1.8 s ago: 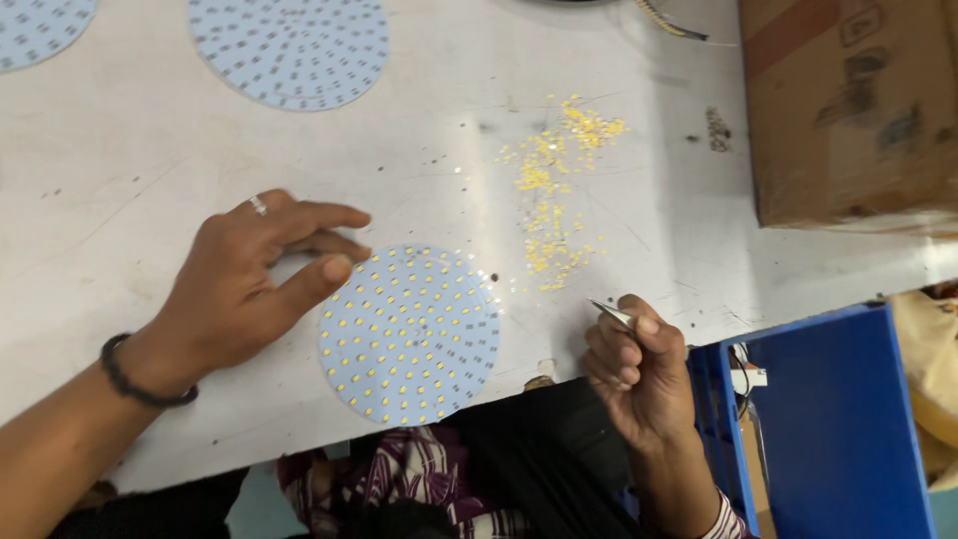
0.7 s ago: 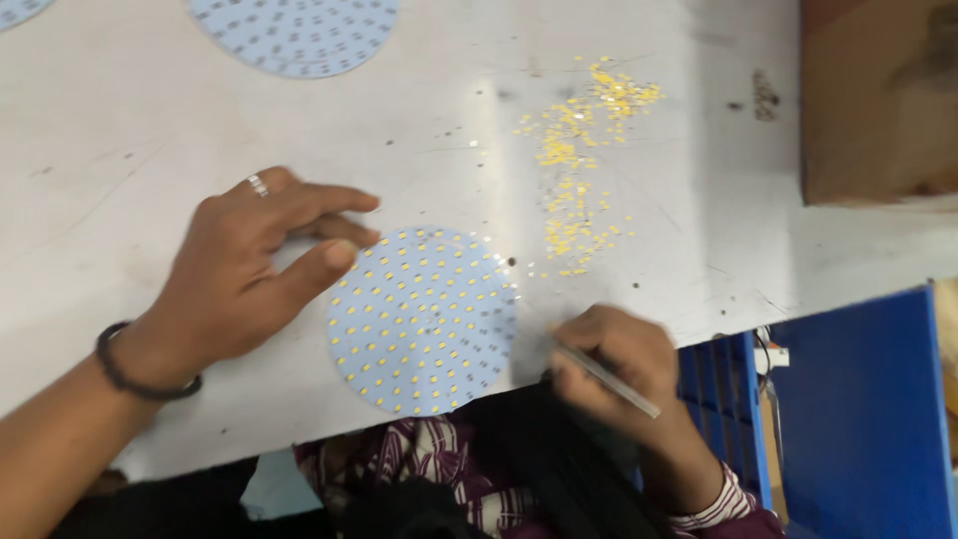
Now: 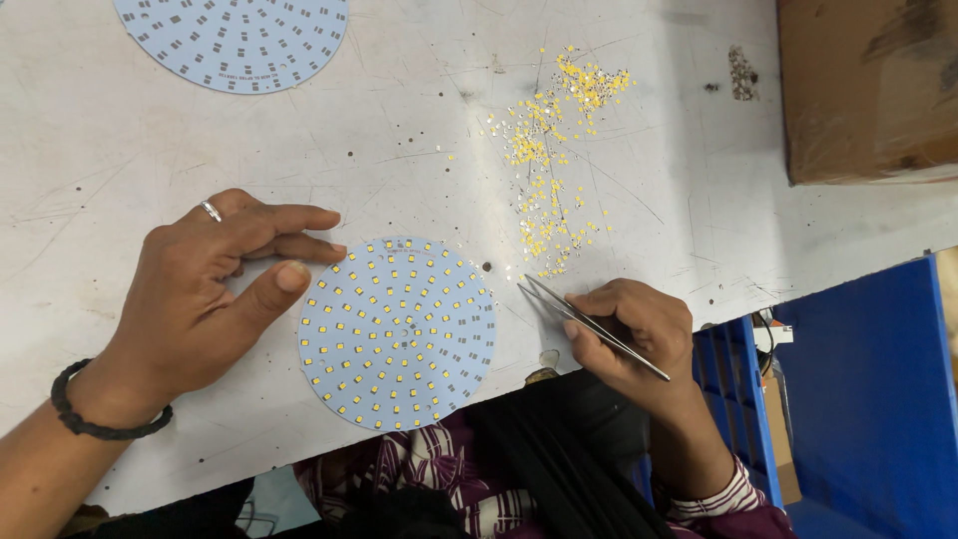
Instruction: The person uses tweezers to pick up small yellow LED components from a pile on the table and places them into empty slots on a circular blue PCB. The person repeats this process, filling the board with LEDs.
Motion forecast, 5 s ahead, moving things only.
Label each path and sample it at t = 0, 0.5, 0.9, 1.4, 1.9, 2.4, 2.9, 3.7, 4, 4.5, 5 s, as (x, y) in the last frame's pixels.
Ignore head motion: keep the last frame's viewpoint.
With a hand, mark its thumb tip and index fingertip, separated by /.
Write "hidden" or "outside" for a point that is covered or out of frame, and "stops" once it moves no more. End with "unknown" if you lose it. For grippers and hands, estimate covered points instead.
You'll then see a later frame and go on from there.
metal tweezers: (597, 328) (594, 326) (596, 327) (535, 398) (530, 393) (600, 313) (594, 315) (547, 393) (541, 393) (653, 295) (616, 337)
small yellow LED chip: hidden (518, 277) (520, 282) (449, 358) (445, 355) hidden hidden hidden hidden hidden hidden
small yellow LED chip: hidden hidden hidden hidden hidden hidden (523, 265) (460, 358) (457, 357) hidden hidden
right hand: (564, 321)/(579, 304) (565, 322)/(577, 307) (567, 322)/(577, 307) (503, 388)/(520, 378) (496, 396)/(507, 377) (574, 306)/(583, 289) (569, 304)/(575, 291) (512, 390)/(529, 376) (508, 391)/(520, 372) (633, 275)/(639, 269) (583, 324)/(598, 315)

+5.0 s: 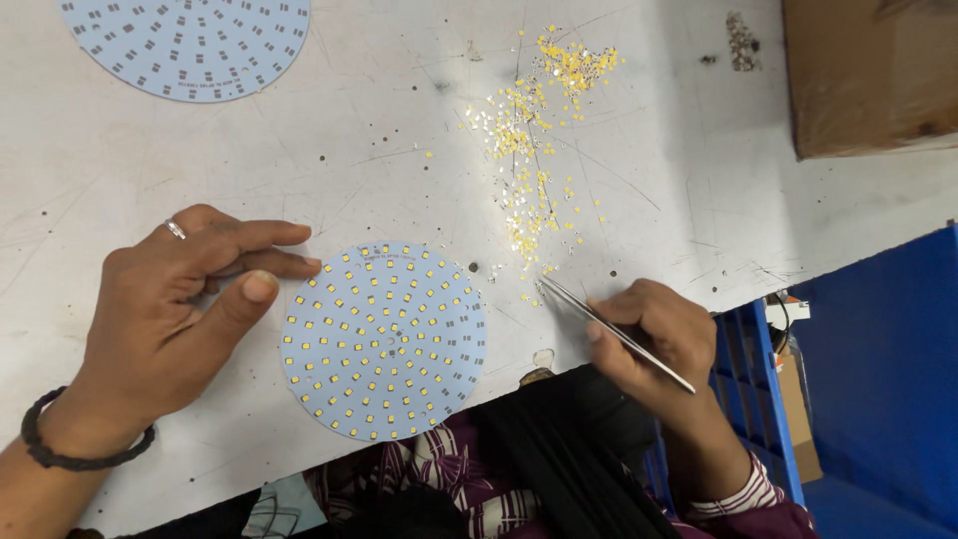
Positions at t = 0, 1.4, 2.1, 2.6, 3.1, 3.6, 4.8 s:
metal tweezers: (617, 334) (594, 341) (559, 357) (626, 346) (609, 343) (610, 345) (628, 305)
small yellow LED chip: hidden (514, 297) (465, 348) hidden hidden hidden hidden
left hand: (283, 279)/(295, 232) (291, 277)/(298, 234) (287, 294)/(302, 251) (286, 278)/(298, 234) (282, 278)/(294, 240) (298, 302)/(309, 235) (314, 320)/(324, 235)
right hand: (581, 322)/(597, 312) (560, 338)/(576, 324) (532, 373)/(535, 355) (594, 340)/(603, 331) (575, 340)/(587, 320) (576, 342)/(587, 335) (600, 302)/(608, 296)

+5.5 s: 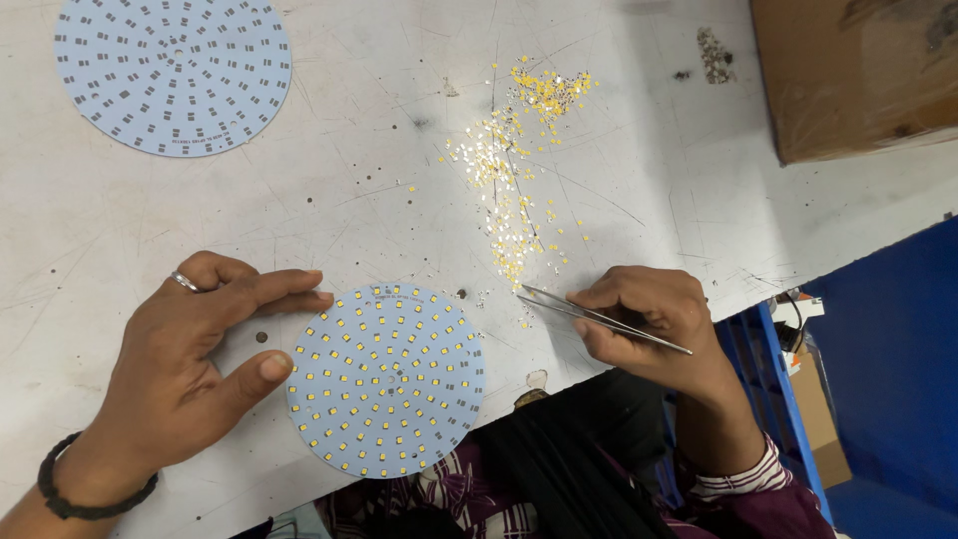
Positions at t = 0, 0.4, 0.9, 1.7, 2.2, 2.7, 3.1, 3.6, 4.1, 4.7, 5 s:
metal tweezers: (606, 320) (606, 322) (603, 325) (551, 366) (609, 349) (613, 350) (610, 353) (614, 351) stops
small yellow LED chip: (518, 287) (518, 287) (518, 287) (457, 371) hidden hidden hidden hidden hidden hidden hidden
small yellow LED chip: hidden hidden hidden hidden hidden (524, 334) (524, 334) (524, 334) (524, 334) (524, 334) (516, 358)
right hand: (578, 321)/(584, 307) (575, 325)/(584, 312) (570, 329)/(579, 314) (527, 381)/(523, 364) (571, 354)/(568, 337) (582, 349)/(592, 340) (579, 357)/(589, 347) (584, 354)/(593, 344) (585, 360)/(592, 350) (585, 363)/(594, 350) (581, 367)/(581, 355)

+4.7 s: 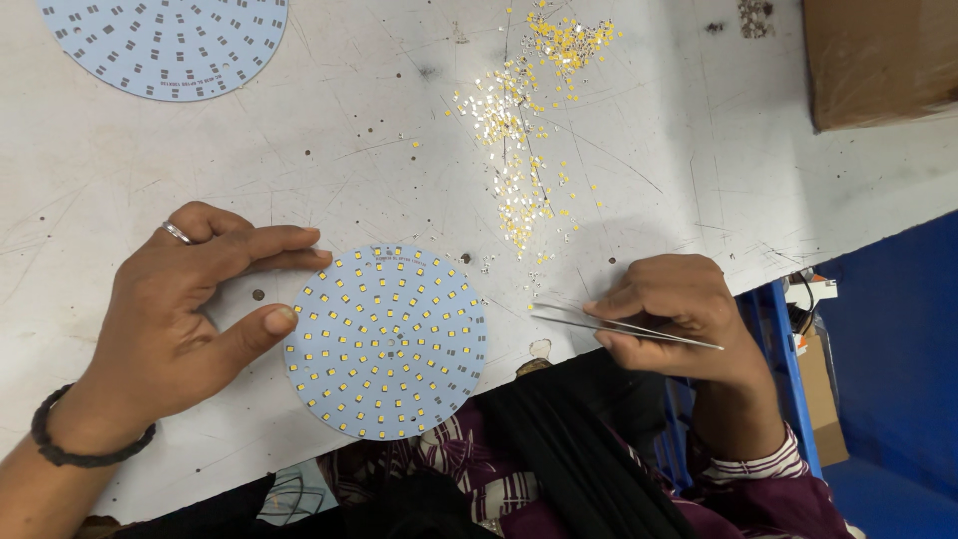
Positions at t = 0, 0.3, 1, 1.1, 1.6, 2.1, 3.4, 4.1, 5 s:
metal tweezers: (627, 328) (628, 330) (596, 311) (648, 275) (648, 278) (598, 335) (638, 286) (627, 329) (676, 270)
small yellow LED chip: hidden hidden (545, 257) (545, 257) (545, 257) (501, 332) hidden hidden hidden
small yellow LED chip: hidden hidden hidden hidden hidden hidden (546, 260) (525, 312) hidden
right hand: (595, 334)/(605, 321) (590, 337)/(591, 325) (576, 321)/(572, 303) (613, 284)/(612, 272) (617, 281)/(626, 271) (573, 338)/(575, 327) (606, 287)/(613, 276) (583, 329)/(594, 323) (646, 261)/(651, 254)

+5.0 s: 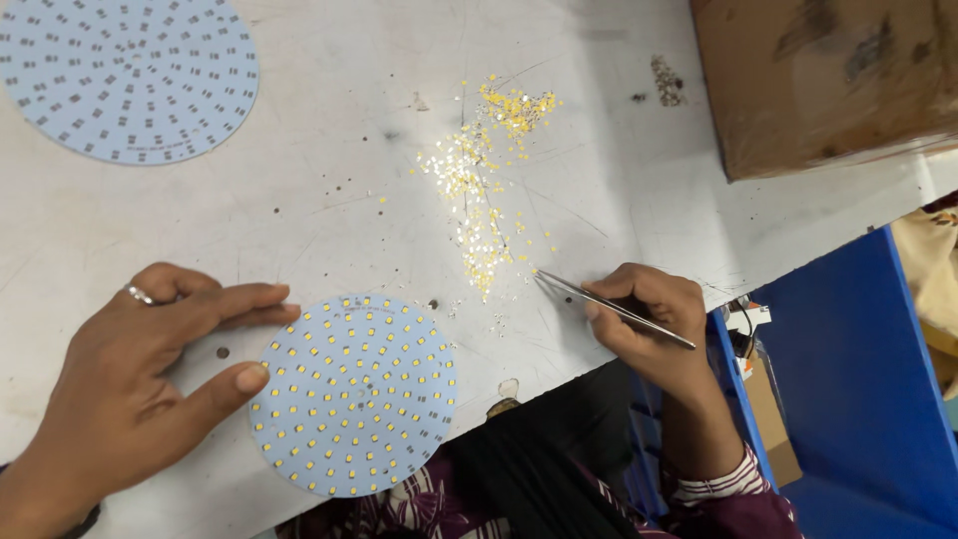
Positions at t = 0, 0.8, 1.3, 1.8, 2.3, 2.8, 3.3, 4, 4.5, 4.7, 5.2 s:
metal tweezers: (615, 308) (605, 319) (504, 423) (562, 337) (549, 339) (548, 347) (503, 446) (638, 338) (516, 145) (557, 28) (597, 265)
small yellow LED chip: (534, 273) (522, 289) (415, 401) hidden hidden hidden hidden hidden hidden hidden hidden
small yellow LED chip: hidden hidden hidden hidden hidden (466, 310) (417, 413) hidden hidden hidden hidden
left hand: (272, 371)/(274, 287) (271, 378)/(268, 291) (276, 380)/(274, 306) (263, 374)/(260, 296) (270, 378)/(264, 294) (270, 370)/(266, 294) (264, 380)/(265, 304) (253, 364)/(256, 285) (259, 361)/(258, 289) (256, 357)/(257, 286) (265, 369)/(261, 296)
right hand: (589, 303)/(592, 296) (577, 315)/(581, 305) (471, 423)/(483, 409) (530, 336)/(534, 322) (521, 338)/(533, 322) (522, 341)/(531, 329) (470, 437)/(483, 426) (581, 353)/(576, 346) (470, 161)/(478, 157) (533, 27)/(531, 37) (580, 263)/(578, 261)

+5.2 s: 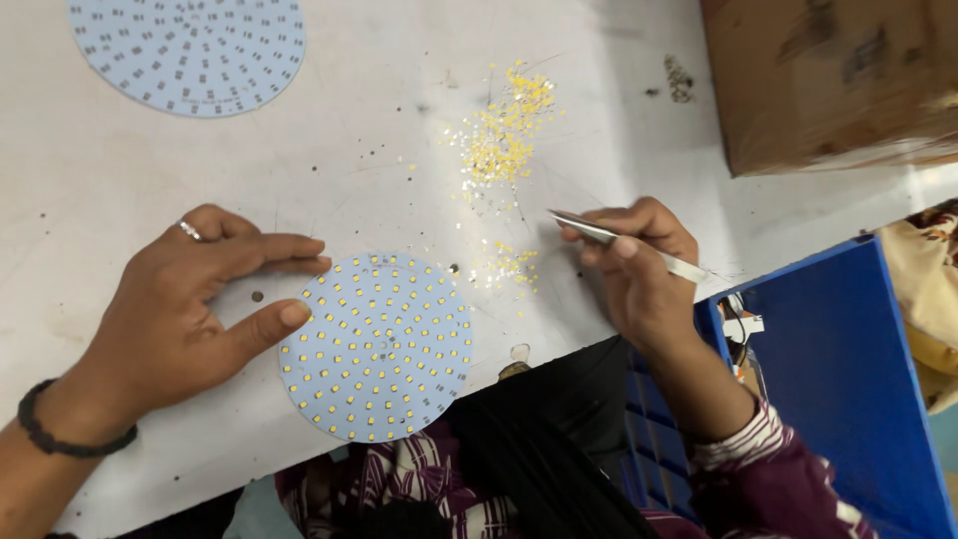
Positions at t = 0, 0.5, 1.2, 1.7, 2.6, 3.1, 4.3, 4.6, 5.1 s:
metal tweezers: (627, 246) (583, 316) (578, 320) (532, 415) (530, 413) (590, 385) (599, 342) (602, 345) (542, 333)
small yellow LED chip: hidden hidden hidden hidden hidden hidden (529, 303) (524, 315) (460, 336)
left hand: (314, 318)/(314, 251) (316, 321)/(316, 255) (315, 325)/(314, 260) (310, 330)/(309, 272) (302, 356)/(301, 299) (298, 348)/(300, 297) (289, 355)/(289, 270) (296, 354)/(297, 269) (292, 355)/(303, 277)
right hand: (611, 243)/(609, 241) (561, 313)/(568, 305) (552, 313)/(561, 305) (500, 400)/(517, 395) (494, 410)/(509, 395) (585, 381)/(573, 375) (573, 337)/(589, 329) (573, 339)/(584, 335) (526, 348)/(514, 330)

